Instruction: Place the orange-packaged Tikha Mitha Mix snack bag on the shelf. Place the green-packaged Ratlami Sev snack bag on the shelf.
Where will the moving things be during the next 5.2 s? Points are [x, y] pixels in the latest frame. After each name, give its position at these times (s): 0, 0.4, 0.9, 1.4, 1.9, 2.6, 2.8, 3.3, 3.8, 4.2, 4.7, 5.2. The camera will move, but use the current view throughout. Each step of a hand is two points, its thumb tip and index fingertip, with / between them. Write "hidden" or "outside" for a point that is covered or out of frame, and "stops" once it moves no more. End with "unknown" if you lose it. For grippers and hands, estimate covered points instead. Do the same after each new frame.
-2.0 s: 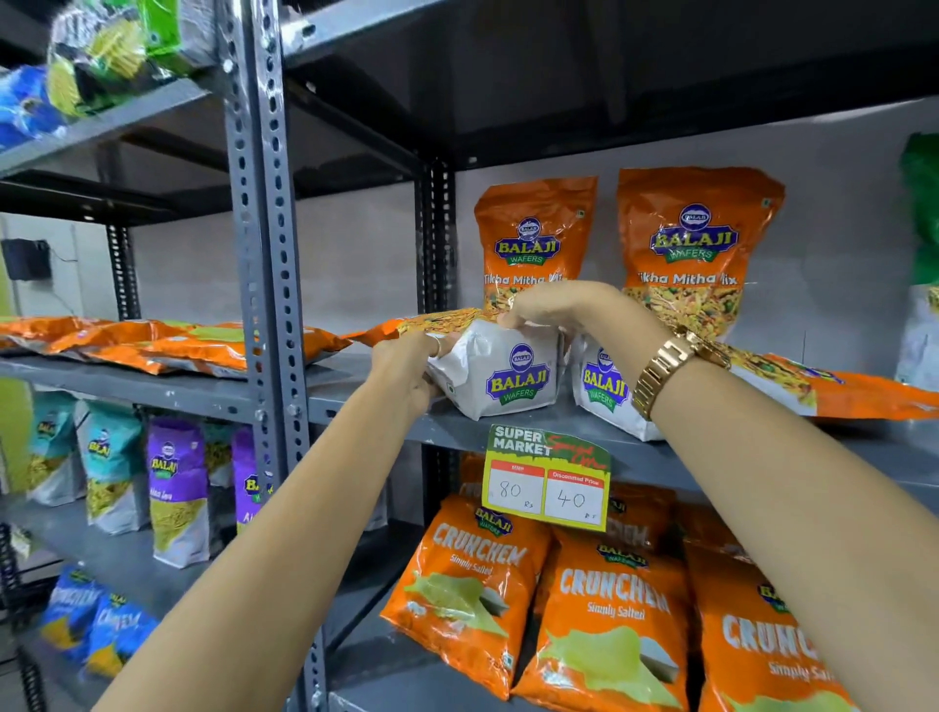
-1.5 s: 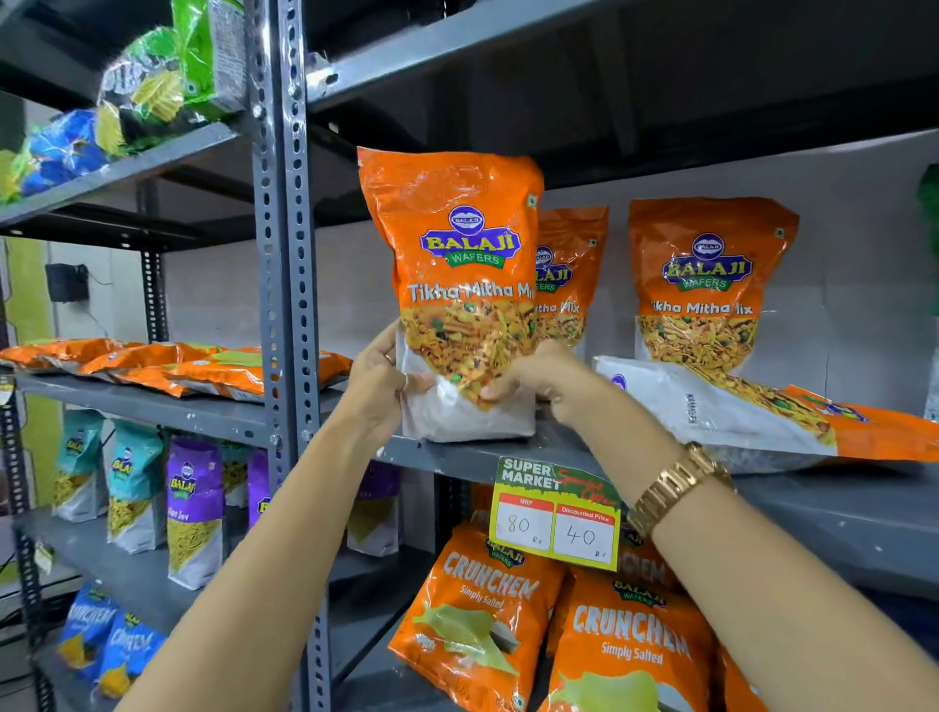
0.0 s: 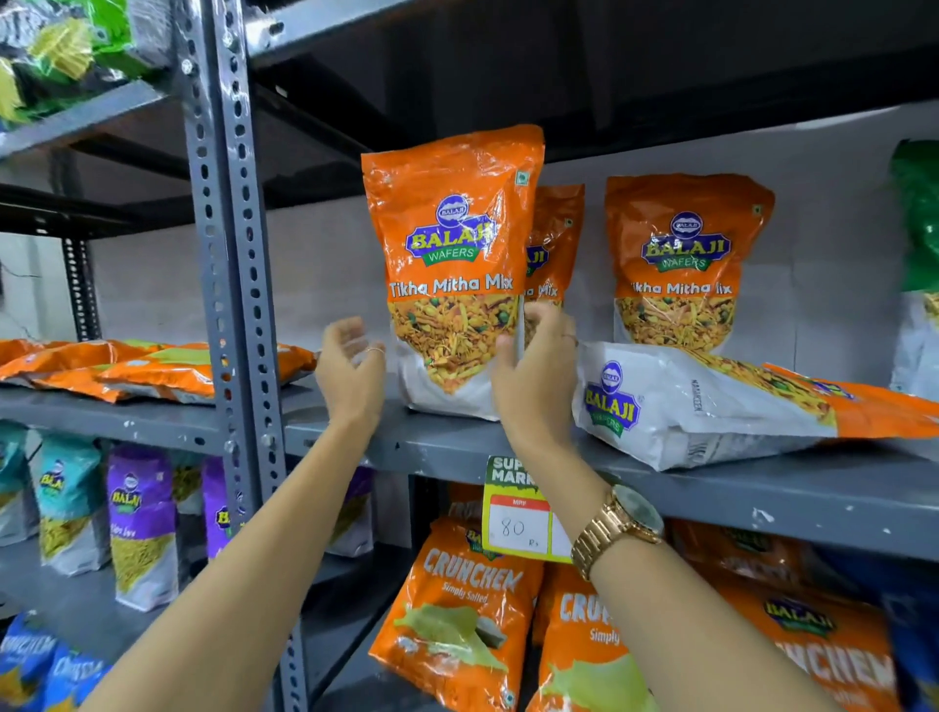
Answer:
orange Tikha Mitha Mix bag: [741, 404] [741, 404] [710, 402] [736, 406] [744, 273] [736, 235] [720, 270] [723, 272] [744, 266] stops
left hand: [375, 349]/[365, 326] [439, 310]/[446, 298] [616, 336]/[587, 361] [655, 355]/[638, 372] [653, 447]/[637, 387] [690, 412]/[636, 331] [679, 416]/[634, 344] [687, 391]/[632, 339] [786, 297]/[767, 279] outside outside outside
right hand: [518, 332]/[535, 306] [706, 272]/[717, 226] [782, 368]/[855, 377] [768, 374]/[851, 361] [805, 376]/[875, 278] [794, 334]/[823, 268] [767, 347]/[791, 293] [776, 333]/[829, 286] outside outside outside outside

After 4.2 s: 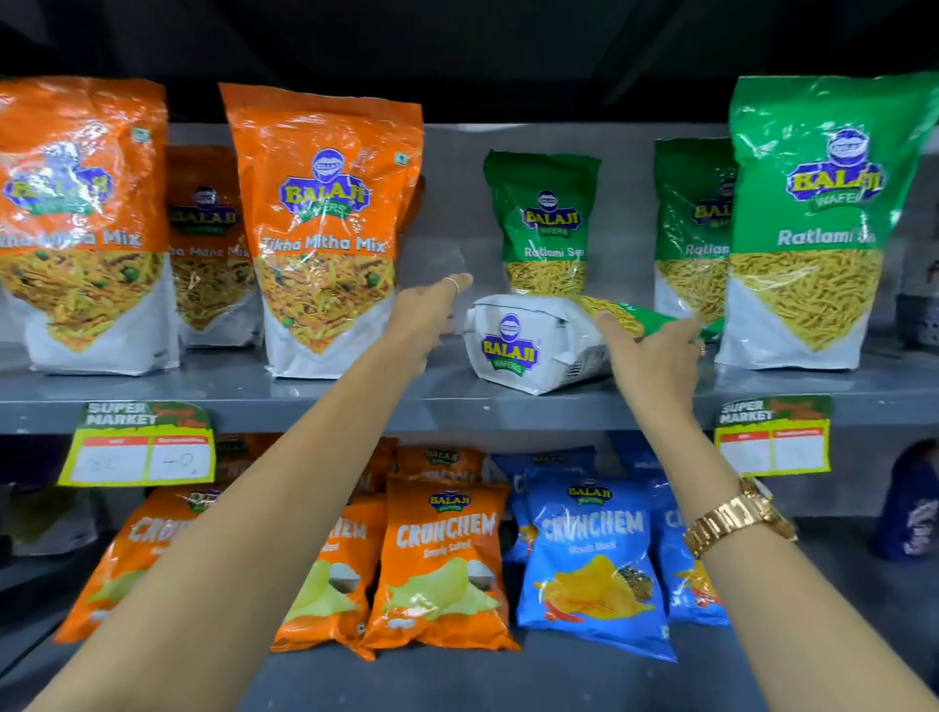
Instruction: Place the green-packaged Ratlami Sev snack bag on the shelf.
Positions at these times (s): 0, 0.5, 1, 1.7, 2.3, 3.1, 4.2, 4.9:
green Ratlami Sev bag: [572, 338] [569, 340] [566, 264] [585, 194] [581, 240] stops
left hand: [471, 281]/[462, 299] [509, 301]/[511, 329] [501, 353]/[497, 306] [548, 361]/[529, 279] [546, 369]/[521, 332] [529, 303]/[499, 286] [565, 223]/[554, 228] [535, 225]/[520, 235]
right hand: [602, 314]/[668, 317] [595, 311]/[667, 329] [592, 311]/[611, 274] [615, 290]/[636, 227] [615, 312]/[609, 301] [573, 336]/[630, 293] [570, 348]/[632, 299] [615, 330]/[659, 280]

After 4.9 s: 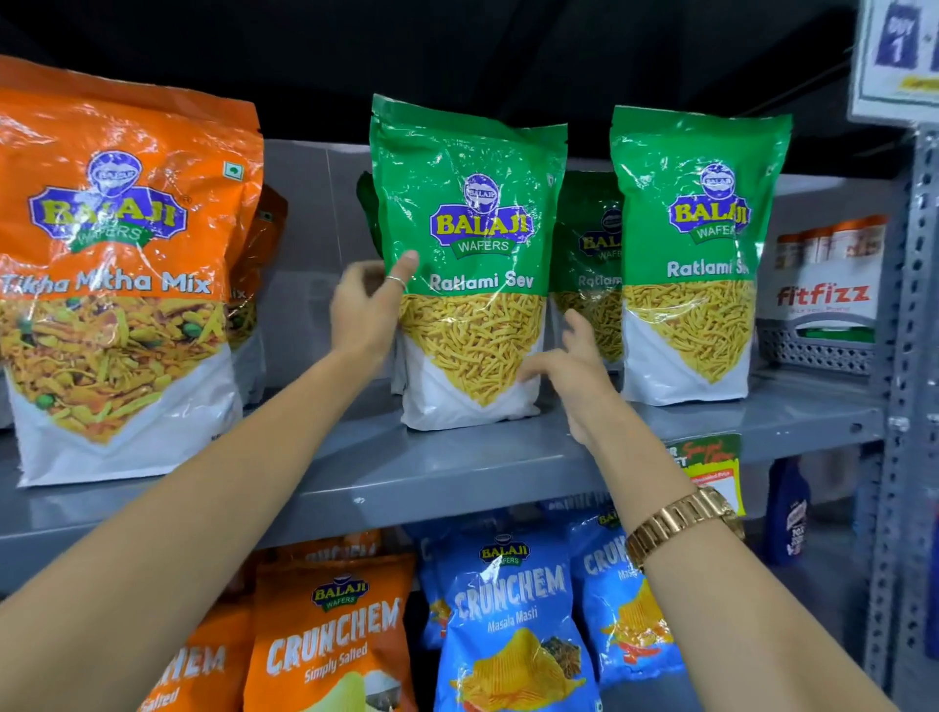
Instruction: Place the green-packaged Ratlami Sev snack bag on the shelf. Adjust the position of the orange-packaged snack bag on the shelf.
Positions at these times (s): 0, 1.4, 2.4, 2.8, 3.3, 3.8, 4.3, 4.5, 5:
orange Tikha Mitha Mix bag: [117, 276] [117, 276] [117, 276] [117, 276] [118, 280] [114, 278] [112, 277] [115, 276] [57, 272]
green Ratlami Sev bag: [693, 258] [649, 260] [668, 264] [668, 264] [668, 264] hidden hidden hidden hidden
left hand: [416, 256]/[401, 267] [650, 378]/[624, 376] [260, 370]/[254, 344] [121, 374]/[11, 317] [91, 389]/[29, 347] [106, 395]/[82, 363] [106, 394]/[80, 360] [102, 391]/[77, 365] outside
right hand: [516, 373]/[557, 314] [698, 366]/[724, 332] [603, 328]/[588, 280] [312, 373]/[322, 341] [174, 415]/[216, 407] [194, 112]/[213, 66] [180, 80]/[212, 76] [173, 145]/[214, 159] [148, 228]/[149, 205]

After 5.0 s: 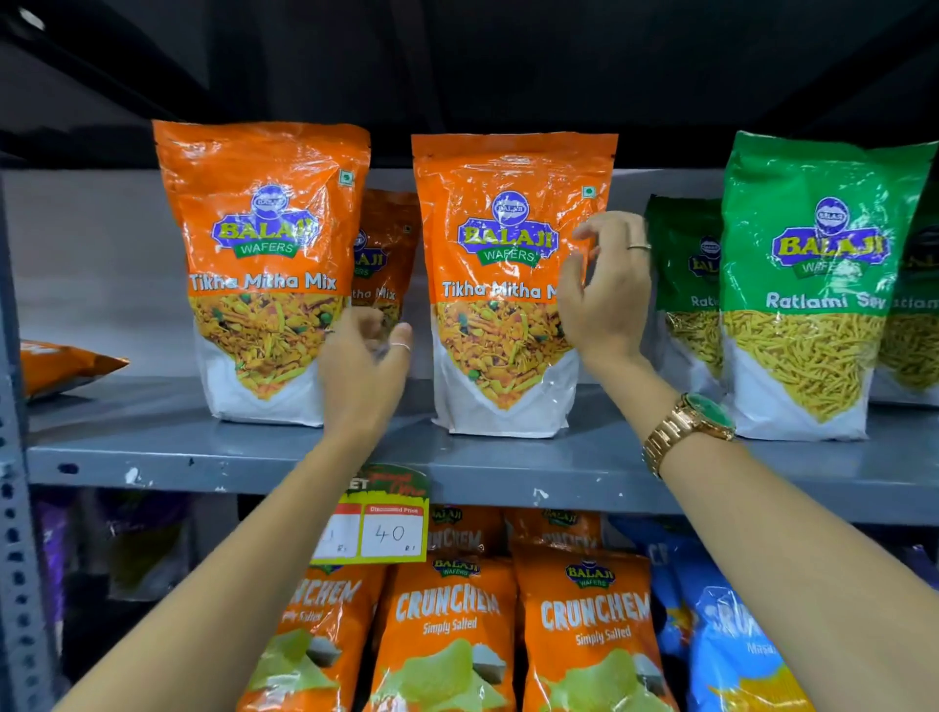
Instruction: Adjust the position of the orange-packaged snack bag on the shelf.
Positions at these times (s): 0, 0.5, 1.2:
left hand: [403, 318]/[379, 313] [221, 331]/[156, 323] [227, 350]/[223, 360]
right hand: [580, 252]/[578, 235] [339, 345]/[372, 359] [289, 384]/[333, 384]

